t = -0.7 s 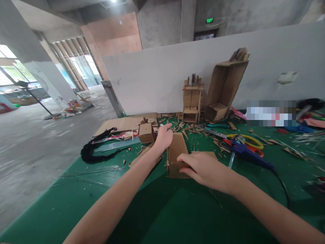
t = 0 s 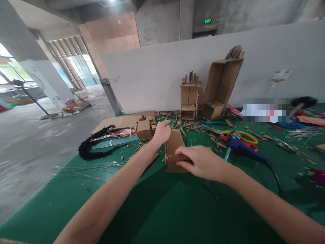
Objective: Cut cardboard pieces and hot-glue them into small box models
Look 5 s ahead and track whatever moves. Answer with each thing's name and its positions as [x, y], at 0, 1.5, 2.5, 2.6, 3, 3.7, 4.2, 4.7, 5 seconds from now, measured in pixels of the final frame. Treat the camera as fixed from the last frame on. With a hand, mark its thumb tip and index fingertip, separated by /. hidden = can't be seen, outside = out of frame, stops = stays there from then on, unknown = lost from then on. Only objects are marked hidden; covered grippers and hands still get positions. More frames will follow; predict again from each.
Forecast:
L-shaped cardboard assembly: [174, 144] [175, 149] [174, 146] [174, 146] [175, 146] [175, 136] [172, 118] [165, 115] [165, 116]
blue hot glue gun: [237, 144] [237, 138] [193, 164] [191, 167] [186, 184] [199, 158] [202, 158] [205, 154] [207, 151]
flat rectangular cardboard panel: [179, 163] [206, 188] stops
left hand: [168, 127]/[171, 120] [168, 126]/[169, 120] [168, 125]/[173, 118] [168, 125]/[173, 118] [168, 125]/[173, 118] [165, 124]/[168, 118] [158, 110]/[148, 102] [148, 110]/[145, 108] [149, 111]/[149, 112]
right hand: [180, 162]/[180, 160] [242, 143]/[246, 145] [183, 168]/[190, 172] [182, 171]/[187, 174] [177, 189]/[180, 191] [186, 167]/[192, 176] [194, 161]/[197, 166] [196, 156]/[199, 160] [197, 154]/[202, 159]

